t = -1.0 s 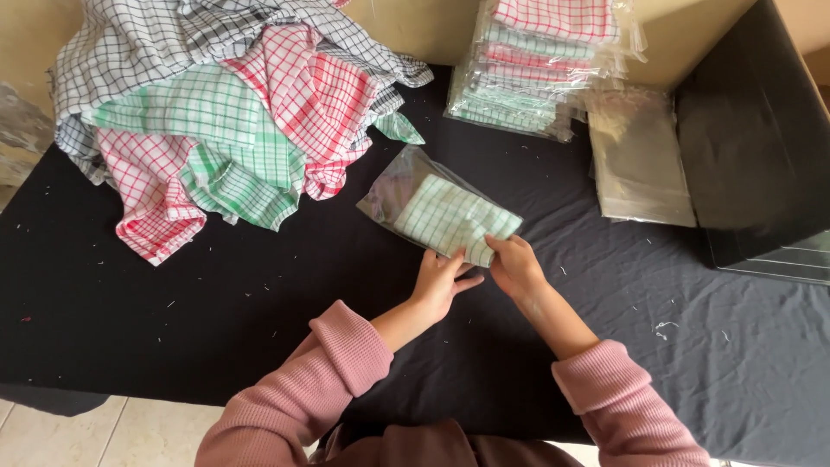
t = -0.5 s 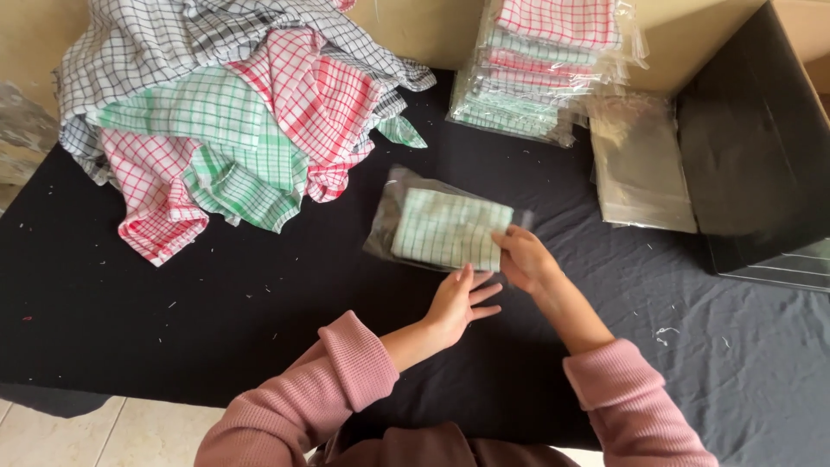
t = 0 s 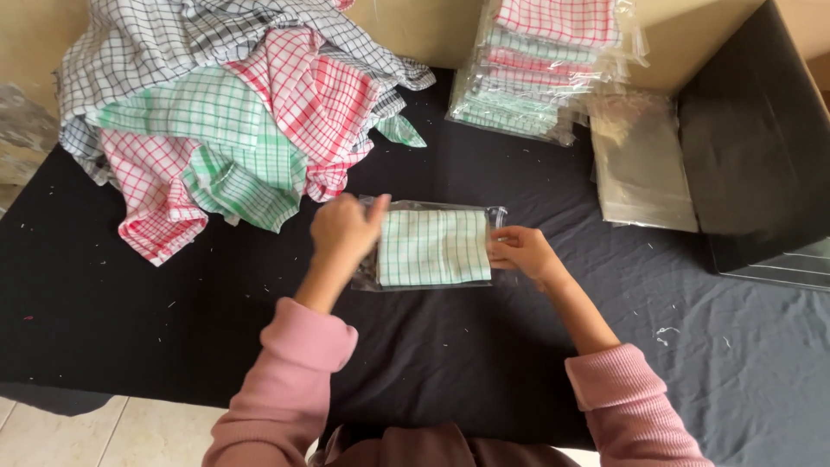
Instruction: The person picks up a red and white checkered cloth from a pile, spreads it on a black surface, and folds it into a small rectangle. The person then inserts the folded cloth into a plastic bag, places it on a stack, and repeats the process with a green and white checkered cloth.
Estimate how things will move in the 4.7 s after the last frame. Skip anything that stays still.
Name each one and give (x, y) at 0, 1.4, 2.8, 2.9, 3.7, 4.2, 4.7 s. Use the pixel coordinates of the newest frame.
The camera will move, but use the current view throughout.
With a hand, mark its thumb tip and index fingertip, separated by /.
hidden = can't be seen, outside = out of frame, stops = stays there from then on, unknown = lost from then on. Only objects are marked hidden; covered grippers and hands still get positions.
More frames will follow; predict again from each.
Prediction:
green checkered cloth in clear plastic bag: (432, 245) (446, 230) (470, 229) (465, 226) (555, 122) outside outside
left hand: (389, 199)/(357, 216) (407, 209)/(413, 207) (423, 220)/(411, 180) (421, 213)/(416, 191) (386, 210)/(369, 185) stops
right hand: (489, 247)/(491, 236) (516, 234)/(509, 209) (549, 223)/(526, 216) (513, 235)/(517, 217) (576, 125)/(587, 128) outside outside

